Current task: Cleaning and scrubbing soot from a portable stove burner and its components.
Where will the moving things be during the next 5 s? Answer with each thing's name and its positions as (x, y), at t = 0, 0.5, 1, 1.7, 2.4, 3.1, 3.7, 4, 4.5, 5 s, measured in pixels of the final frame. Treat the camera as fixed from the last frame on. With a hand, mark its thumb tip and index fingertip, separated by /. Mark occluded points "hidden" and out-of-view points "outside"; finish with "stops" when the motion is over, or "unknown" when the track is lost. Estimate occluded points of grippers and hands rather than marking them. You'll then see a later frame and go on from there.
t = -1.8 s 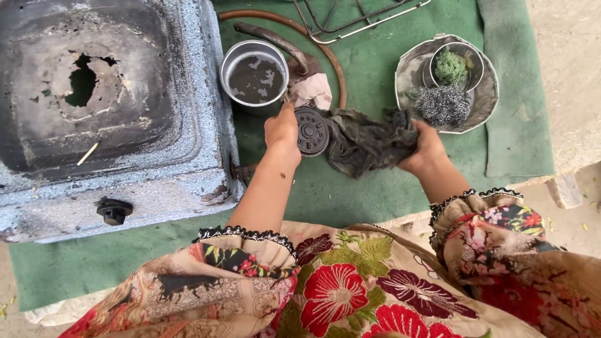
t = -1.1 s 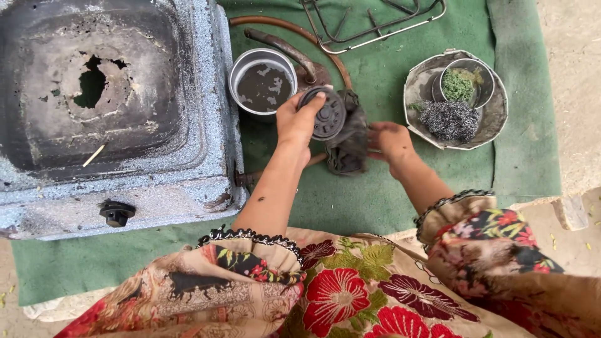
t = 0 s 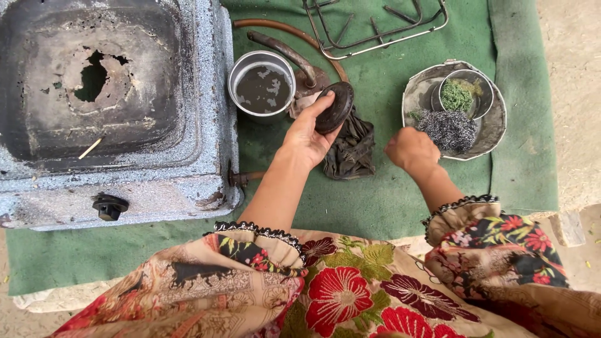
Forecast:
thin metal pin: hidden (379, 86) (373, 87) (372, 90) (371, 92) (367, 94) stops
right hand: (393, 148)/(391, 144) (395, 80)/(385, 85) (386, 76)/(397, 78) (384, 79)/(395, 81) (385, 79)/(394, 83) (376, 81)/(390, 81) (376, 80)/(390, 79) (376, 81)/(390, 80) (373, 81)/(386, 80) (372, 85)/(385, 83)

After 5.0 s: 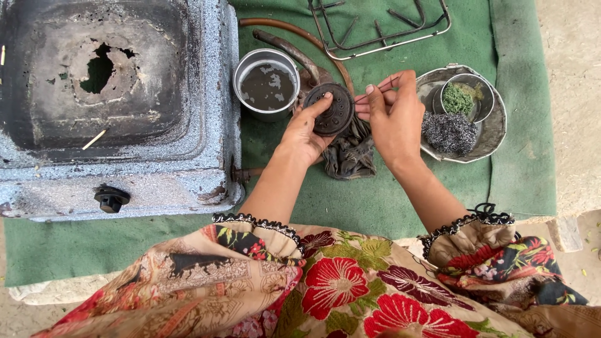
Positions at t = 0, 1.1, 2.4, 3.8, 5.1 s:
round dark burner cap: (330, 109) (363, 115) (364, 122) (363, 122) (346, 124)
left hand: (329, 94)/(330, 94) (351, 130)/(351, 98) (380, 121)/(353, 85) (342, 84)/(350, 84) (343, 96)/(335, 95)
right hand: (370, 86)/(384, 84) (390, 100)/(379, 105) (395, 107)/(387, 109) (397, 107)/(391, 105) (400, 95)/(399, 101)

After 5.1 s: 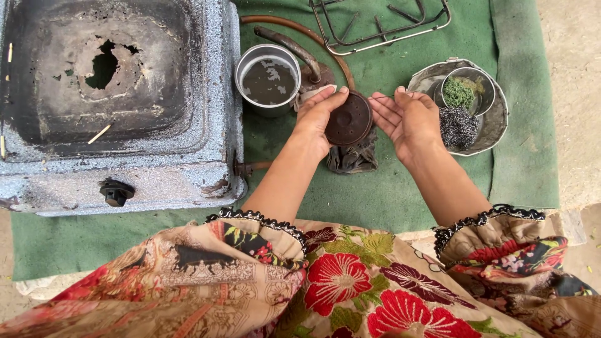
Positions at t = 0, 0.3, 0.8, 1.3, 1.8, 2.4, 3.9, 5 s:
round dark burner cap: (347, 118) (352, 120) (355, 124) (356, 122) (359, 129) (364, 133) (364, 128) (359, 124)
left hand: (344, 90)/(336, 89) (350, 92)/(331, 90) (348, 100)/(326, 98) (346, 101)/(327, 97) (348, 107)/(356, 99) (357, 116)/(364, 109) (363, 106)/(359, 105) (354, 103)/(349, 104)
right hand: (401, 88)/(400, 94) (400, 99)/(396, 103) (387, 116)/(383, 117) (386, 115)/(383, 118) (384, 110)/(377, 113) (385, 113)/(373, 113) (390, 109)/(381, 112) (392, 117)/(388, 118)

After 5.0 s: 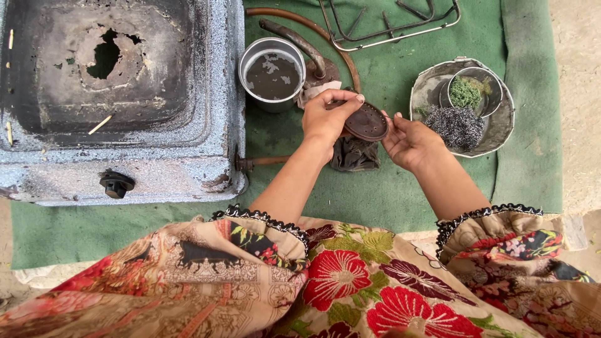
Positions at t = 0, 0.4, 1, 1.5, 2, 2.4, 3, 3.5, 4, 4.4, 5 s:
round dark burner cap: (364, 120) (365, 120) (363, 125) (359, 116) (339, 115) (339, 119) (340, 118) (339, 118) (340, 118) (337, 119) (349, 108)
thin metal pin: hidden hidden hidden hidden hidden (367, 91) (366, 90) (365, 90) (364, 91) (370, 87) (380, 92)
left hand: (361, 99)/(355, 100) (360, 98)/(356, 99) (359, 101)/(357, 100) (349, 93)/(348, 94) (337, 105)/(359, 111) (338, 109)/(360, 119) (339, 110)/(360, 119) (339, 111)/(360, 118) (339, 109)/(359, 119) (334, 115)/(351, 121) (336, 87)/(334, 88)
right hand: (399, 114)/(394, 116) (400, 117)/(395, 119) (413, 110)/(407, 107) (413, 107)/(407, 105) (391, 88)/(387, 90) (383, 84)/(382, 87) (382, 83)/(383, 88) (380, 84)/(382, 89) (381, 82)/(385, 86) (387, 74)/(395, 75) (389, 88)/(392, 93)

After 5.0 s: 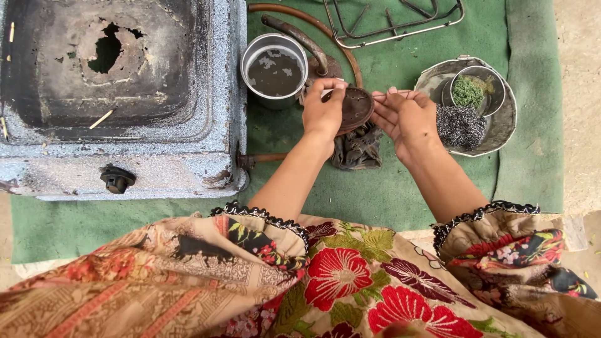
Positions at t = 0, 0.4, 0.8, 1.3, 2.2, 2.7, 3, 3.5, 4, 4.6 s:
thin metal pin: (383, 93) hidden hidden hidden (382, 100) (373, 100) stops
left hand: (339, 88)/(337, 89) (351, 87)/(361, 93) (368, 96)/(364, 95) (353, 89)/(348, 94) (352, 96)/(347, 95) stops
right hand: (392, 89)/(395, 94) (388, 104)/(383, 105) (391, 102)/(382, 103) (410, 112)/(406, 109) (402, 88)/(411, 92) (386, 89)/(400, 84) (384, 88)/(398, 84) (384, 88)/(397, 85) (383, 90)/(397, 86) (381, 90)/(393, 87)

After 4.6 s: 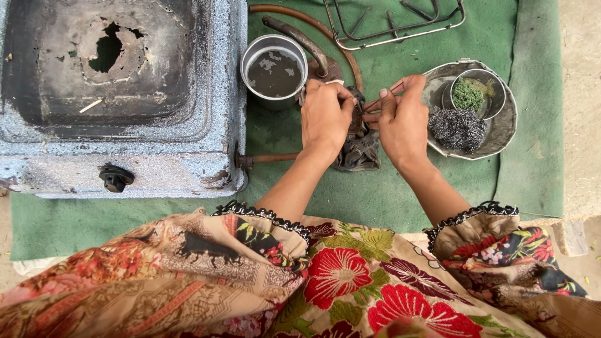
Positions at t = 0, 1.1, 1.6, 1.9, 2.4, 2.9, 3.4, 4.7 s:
round dark burner cap: (353, 112) (353, 113) (353, 114) (352, 114) (353, 113) (348, 114) (338, 106) (379, 106)
left hand: (352, 101)/(349, 101) (352, 100)/(349, 99) (352, 101)/(348, 100) (352, 101)/(348, 100) (353, 101)/(346, 100) (347, 96)/(341, 100) (333, 102)/(352, 102) (361, 83)/(356, 92)
right hand: (382, 91)/(395, 89) (386, 94)/(398, 94) (383, 96)/(396, 95) (385, 95)/(396, 94) (382, 96)/(393, 96) (391, 93)/(400, 92) (386, 85)/(374, 82) (403, 102)/(395, 102)

